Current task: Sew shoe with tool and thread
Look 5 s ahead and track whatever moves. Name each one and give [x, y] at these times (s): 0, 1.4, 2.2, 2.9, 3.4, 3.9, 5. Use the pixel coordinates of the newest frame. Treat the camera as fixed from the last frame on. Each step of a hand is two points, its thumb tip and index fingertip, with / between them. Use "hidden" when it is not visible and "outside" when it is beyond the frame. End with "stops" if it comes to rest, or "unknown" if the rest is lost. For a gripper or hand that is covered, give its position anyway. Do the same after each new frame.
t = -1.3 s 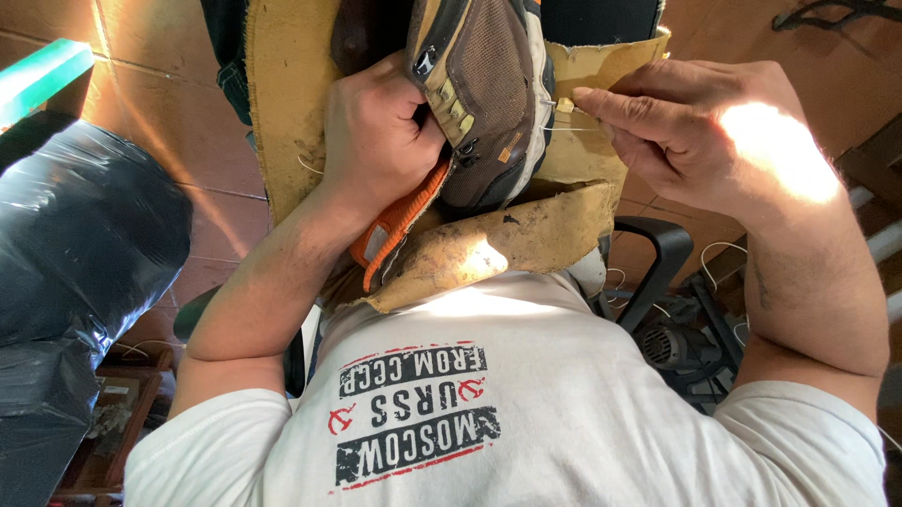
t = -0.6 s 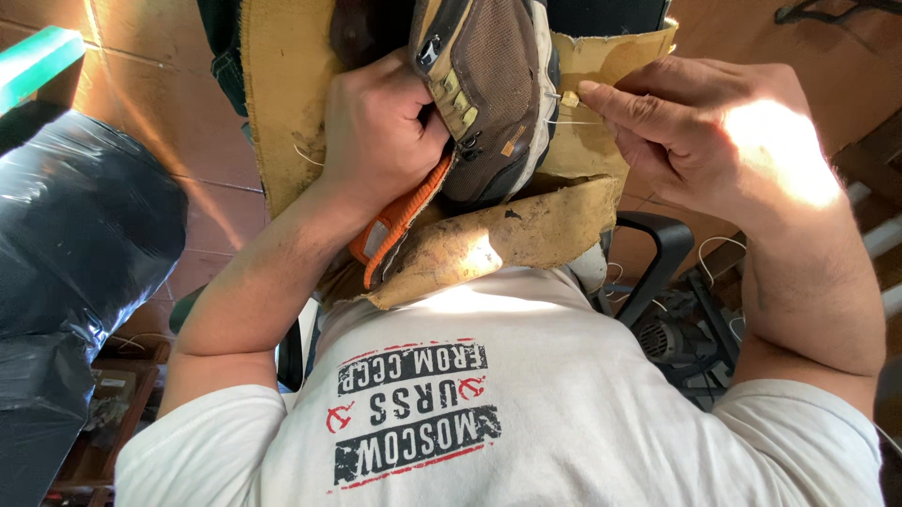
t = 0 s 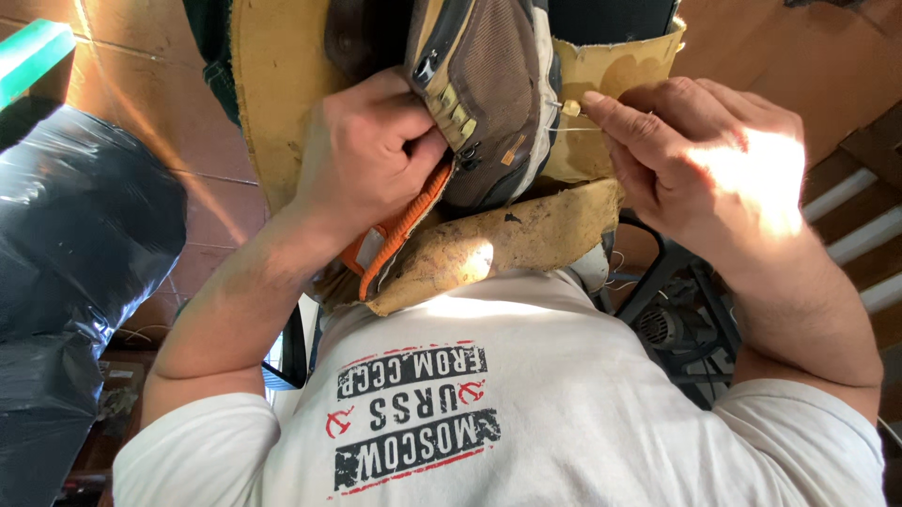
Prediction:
brown hiking shoe: [486, 87] [466, 112] [477, 97] [469, 85] [464, 88] [460, 106] [475, 98]
wooden-handled sewing awl: [578, 108] [696, 195] [635, 175] [653, 180] [608, 165] [573, 152] [654, 184]
white sewing thread: [575, 130] [581, 163] [555, 154] [569, 102] [570, 111] [294, 47] [591, 138]
left hand: [443, 118]/[435, 135] [431, 152]/[414, 159] [441, 105]/[412, 119] [436, 99]/[409, 113] [415, 121]/[398, 130] [175, 26]/[198, 51] outside/[167, 44]
right hand: [618, 111]/[586, 93] [632, 230]/[658, 197] [572, 198]/[578, 186] [601, 152]/[596, 110] [532, 164]/[633, 36] [500, 147]/[548, 114] [743, 101]/[691, 155]

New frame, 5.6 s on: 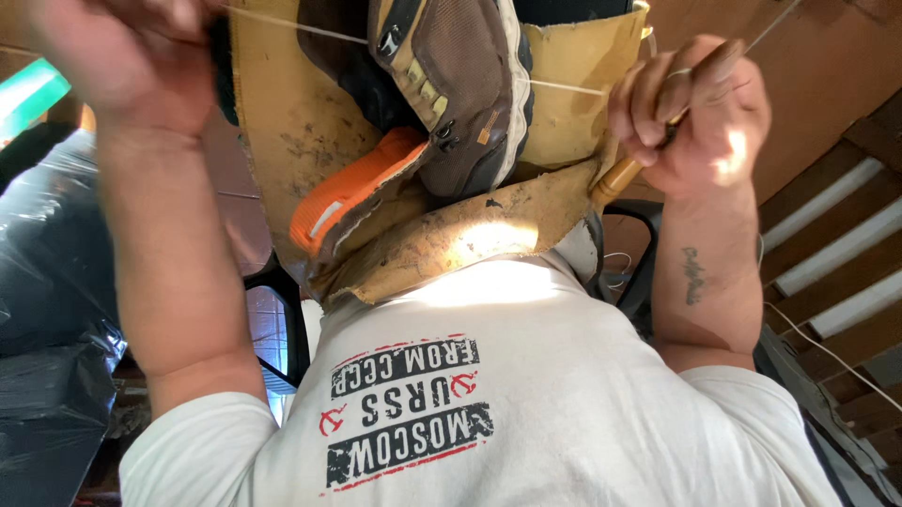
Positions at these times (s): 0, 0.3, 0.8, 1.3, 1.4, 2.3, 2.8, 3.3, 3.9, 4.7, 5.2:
brown hiking shoe: [451, 82] [451, 82] [448, 57] [443, 86] [441, 81] [456, 64] [488, 73] [482, 56] [482, 67] [450, 114] [442, 106]
wooden-handled sewing awl: [641, 155] [754, 137] [608, 172] [616, 138] [624, 133] [670, 123] [658, 156] [641, 135] [589, 121] [544, 75] [533, 87]
white sewing thread: [567, 87] [609, 115] [609, 115] [609, 115] [609, 115] [609, 115] [609, 115] [609, 115] [609, 115] [609, 115] [569, 41]
right hand: [728, 59]/[671, 115] [900, 40]/[834, 48] [598, 207]/[584, 173] [652, 156]/[630, 138] [664, 153]/[640, 137] [744, 159]/[693, 113] [718, 202]/[675, 157] [690, 190]/[654, 138] [647, 159]/[608, 114] [592, 75]/[555, 53] [578, 86]/[543, 75]

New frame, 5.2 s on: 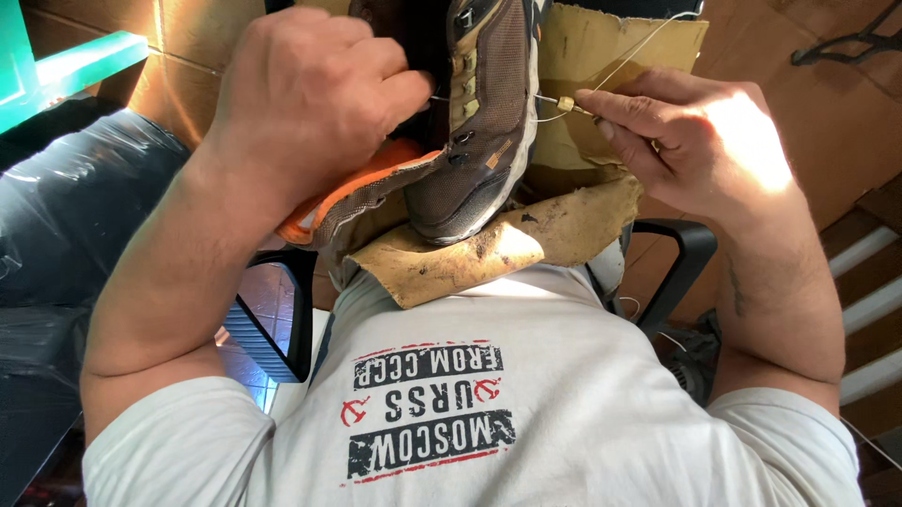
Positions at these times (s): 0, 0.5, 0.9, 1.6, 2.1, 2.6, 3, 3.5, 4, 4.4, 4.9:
brown hiking shoe: [486, 106] [486, 106] [498, 110] [497, 105] [499, 104] [501, 101] [503, 85] [509, 83] [483, 58] [479, 70] [519, 103]
wooden-handled sewing awl: [574, 107] [578, 121] [575, 122] [575, 129] [577, 128] [576, 127] [577, 134] [736, 187] [636, 161] [654, 171] [661, 139]
white sewing thread: [620, 66] [447, 83] [636, 82] [639, 82] [637, 83] [641, 79] [647, 86] [610, 114] [582, 135] [583, 124] [592, 120]
left hand: [388, 75]/[377, 107] [419, 79]/[416, 81] [447, 105]/[444, 114] [472, 104]/[443, 128] [471, 101]/[438, 122] [479, 109]/[447, 126] [480, 127]/[472, 141] [475, 147]/[464, 157] [488, 125]/[489, 117] [479, 135]/[476, 131] [526, 114]/[532, 87]
right hand: [615, 113]/[585, 98] [615, 129]/[589, 111] [618, 133]/[585, 114] [619, 140]/[585, 120] [622, 135]/[586, 117] [611, 139]/[586, 118] [618, 154]/[589, 129] [572, 155]/[589, 146] [639, 166]/[653, 158] [611, 191]/[635, 183] [597, 141]/[618, 103]

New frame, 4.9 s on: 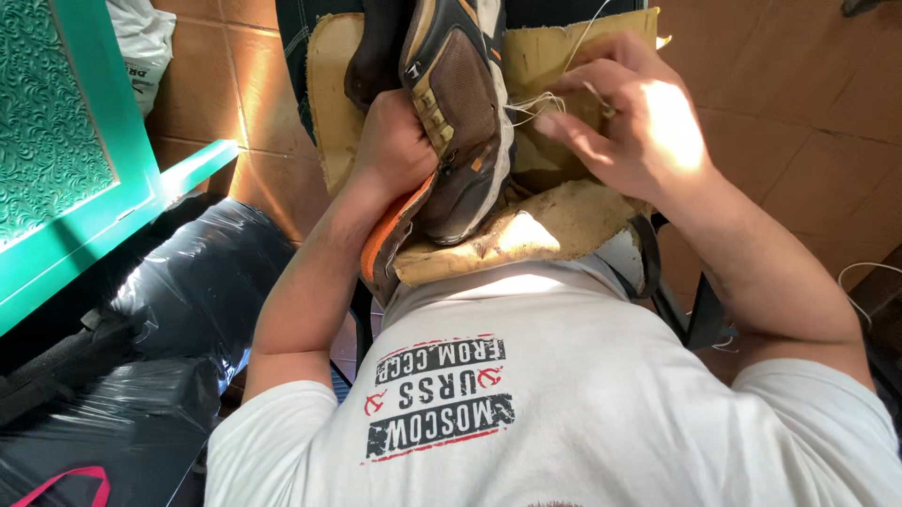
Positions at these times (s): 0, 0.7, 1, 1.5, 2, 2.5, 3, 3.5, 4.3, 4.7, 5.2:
brown hiking shoe: [458, 106] [459, 105] [458, 108] [461, 113] [463, 122] [474, 127] [474, 127] [474, 127] [467, 110] [450, 129] [451, 132]
wooden-handled sewing awl: [606, 107] [649, 101] [637, 121] [772, 96] [545, 165] [588, 167] [630, 213] [646, 208] [620, 203] [573, 186] [571, 178]
white sewing thread: [536, 106] [531, 124] [528, 117] [546, 125] [370, 95] [358, 90] [559, 133] [570, 148] [533, 169] stops
left hand: [478, 116]/[483, 93] [483, 121]/[484, 105] [481, 123]/[488, 91] [476, 129]/[485, 101] [313, 92]/[333, 77] [274, 65]/[284, 63] [289, 17]/[299, 58] [261, 16]/[289, 67] [490, 125]/[485, 109] [466, 147]/[463, 119] [469, 152]/[467, 129]
right hand: [543, 123]/[562, 86] [542, 158]/[568, 133] [539, 154]/[550, 120] [833, 35]/[779, 58] [482, 184]/[525, 132] [536, 179]/[572, 176] [646, 174]/[651, 198] [655, 164]/[636, 201] [590, 231]/[598, 225] [601, 207]/[582, 176] [601, 193]/[581, 179]

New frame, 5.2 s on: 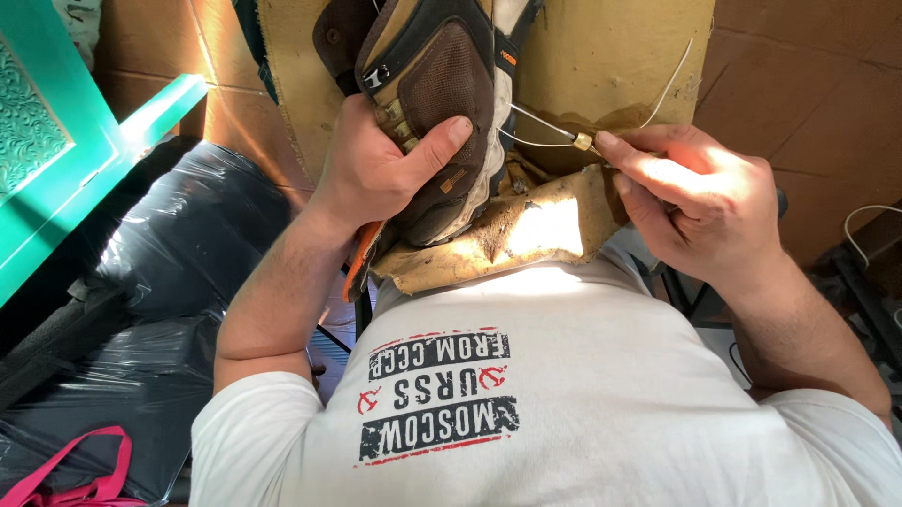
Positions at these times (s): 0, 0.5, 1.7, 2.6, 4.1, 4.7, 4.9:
brown hiking shoe: [440, 96] [445, 96] [453, 96] [471, 104] [426, 97] [437, 103] [439, 106]
wooden-handled sewing awl: [592, 145] [593, 142] [610, 131] [590, 149] [542, 74] [544, 88] [543, 89]
white sewing thread: [543, 144] [543, 144] [543, 144] [543, 144] [349, 102] [527, 128] [531, 129]
left hand: [464, 121]/[461, 86] [465, 125]/[464, 94] [477, 132]/[462, 101] [499, 149]/[473, 118] [337, 102]/[334, 94] [390, 98]/[385, 125] [420, 80]/[405, 109]
right hand: [628, 163]/[604, 146] [637, 156]/[603, 142] [660, 152]/[618, 129] [634, 173]/[597, 147] [598, 86]/[551, 70] [601, 98]/[553, 82] [603, 98]/[553, 85]

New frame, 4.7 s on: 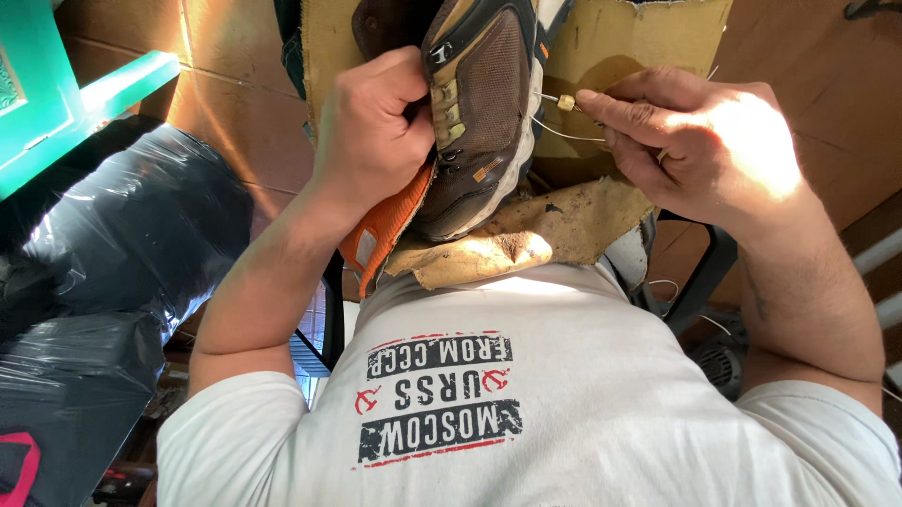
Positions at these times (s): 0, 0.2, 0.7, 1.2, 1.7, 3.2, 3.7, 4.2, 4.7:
wooden-handled sewing awl: [574, 104] [574, 105] [576, 102] [578, 104] [576, 111] [635, 178] [625, 176] [705, 156] [575, 130]
white sewing thread: [567, 135] [569, 136] [572, 135] [574, 136] [569, 138] [560, 144] [554, 129] [567, 109] [558, 115]
left hand: [430, 91]/[423, 116] [463, 78]/[444, 104] [467, 77]/[451, 94] [464, 75]/[439, 97] [471, 105]/[447, 124] [463, 103]/[431, 117] [479, 77]/[450, 95] [462, 82]/[437, 94] [444, 91]/[439, 91]
right hand: [624, 120]/[584, 100] [626, 120]/[585, 101] [625, 117]/[587, 99] [627, 116]/[590, 97] [618, 130]/[581, 108] [577, 143]/[569, 123] [565, 187]/[580, 151] [647, 145]/[617, 117] [490, 175]/[572, 55]

